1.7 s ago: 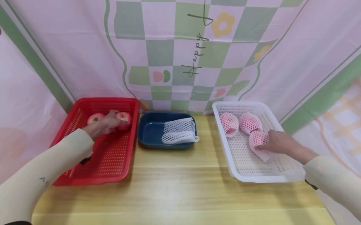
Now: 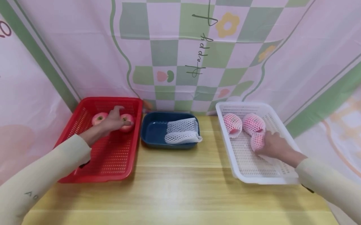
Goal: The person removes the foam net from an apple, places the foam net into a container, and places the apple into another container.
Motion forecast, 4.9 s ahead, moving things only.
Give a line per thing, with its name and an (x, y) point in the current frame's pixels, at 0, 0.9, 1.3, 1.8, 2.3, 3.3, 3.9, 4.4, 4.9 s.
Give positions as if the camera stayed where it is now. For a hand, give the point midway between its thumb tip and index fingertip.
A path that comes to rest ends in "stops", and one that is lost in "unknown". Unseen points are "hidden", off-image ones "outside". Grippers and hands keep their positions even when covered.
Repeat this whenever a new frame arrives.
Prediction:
red apple: (259, 141) (257, 137) (251, 136) (236, 139) (222, 149) (203, 174) (199, 181) (196, 182) (196, 183)
white foam net: (258, 142) (256, 137) (250, 136) (235, 139) (221, 149) (202, 174) (198, 181) (195, 183) (196, 184)
left hand: (134, 115) (135, 115) (145, 123) (156, 134) (167, 146) (178, 171) (186, 176) (193, 178) (196, 179)
right hand: (270, 145) (268, 138) (258, 137) (243, 138) (229, 150) (211, 175) (207, 181) (204, 183) (204, 185)

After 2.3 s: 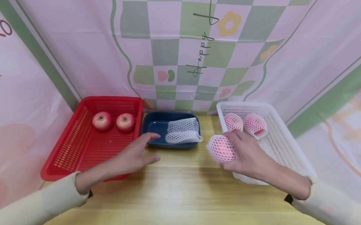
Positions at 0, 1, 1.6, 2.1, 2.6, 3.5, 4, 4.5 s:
red apple: (223, 149) (203, 175) (199, 181) (197, 182) (197, 183) (193, 184) (192, 185) (187, 184)
white foam net: (221, 149) (202, 175) (198, 181) (196, 183) (196, 184) (195, 186) (194, 187) (192, 186)
left hand: (167, 146) (178, 171) (186, 176) (193, 178) (196, 179) (199, 186) (199, 186) (196, 185)
right hand: (229, 150) (212, 175) (207, 181) (205, 183) (204, 185) (202, 184) stops

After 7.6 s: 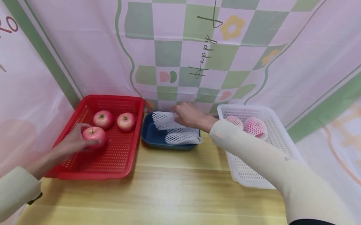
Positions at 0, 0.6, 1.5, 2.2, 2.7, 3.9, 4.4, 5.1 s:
white foam net: (166, 121) (165, 126) (162, 129) (163, 133) stops
left hand: (103, 133) (109, 136) (107, 134) (106, 132) (104, 131) (111, 124) (121, 125) (134, 130)
right hand: (181, 116) (180, 121) (179, 123) (199, 111) (224, 107) (240, 130) stops

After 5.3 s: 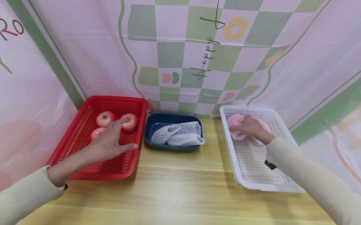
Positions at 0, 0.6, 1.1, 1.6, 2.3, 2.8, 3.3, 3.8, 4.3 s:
red apple: (237, 124) (241, 120) (239, 123) (226, 135) (212, 158) (204, 170) (199, 176) (196, 179) (195, 181)
white foam net: (237, 126) (241, 123) (238, 124) (225, 136) (211, 158) (203, 170) (198, 177) (195, 180) (194, 181)
left hand: (140, 132) (149, 139) (157, 146) (163, 151) (172, 164) (177, 169) (182, 171) (185, 172) (191, 174)
right hand: (242, 129) (250, 121) (245, 123) (231, 135) (218, 159) (211, 170) (207, 177) (204, 179) (203, 181)

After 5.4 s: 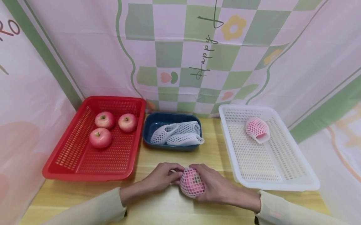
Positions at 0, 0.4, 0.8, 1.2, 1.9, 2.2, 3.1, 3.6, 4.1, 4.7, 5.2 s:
red apple: (193, 182) (193, 183) (192, 182) (193, 182) (190, 179) (188, 178) (182, 177) (176, 178) (169, 173) (151, 158) (135, 144)
white foam net: (192, 182) (192, 184) (192, 183) (192, 183) (193, 183) (193, 183) (194, 181) (199, 175) (198, 151) (189, 117) (181, 108)
left hand: (192, 173) (192, 174) (191, 173) (194, 176) (198, 178) (197, 179) (193, 177) (188, 177) (180, 171) (161, 156) (144, 140)
right hand: (201, 182) (201, 183) (201, 182) (201, 182) (196, 177) (196, 177) (205, 175) (211, 167) (210, 144) (203, 113) (193, 104)

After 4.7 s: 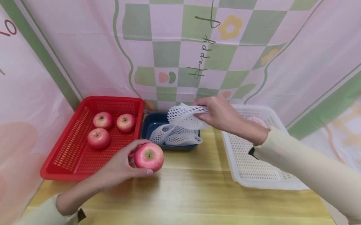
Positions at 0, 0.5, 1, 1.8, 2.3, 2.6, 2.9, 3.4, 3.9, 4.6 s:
red apple: (149, 157) (133, 144) (121, 135) (120, 139) (121, 140) stops
white foam net: (186, 116) (179, 108) (175, 111) (171, 116) stops
left hand: (159, 156) (142, 140) (129, 131) (130, 136) (130, 137) (130, 138) (130, 140) (130, 139) (130, 136) (130, 130)
right hand: (200, 113) (191, 104) (186, 106) (183, 112) (183, 115) (182, 114) (182, 114) (190, 111) (209, 108) (235, 110)

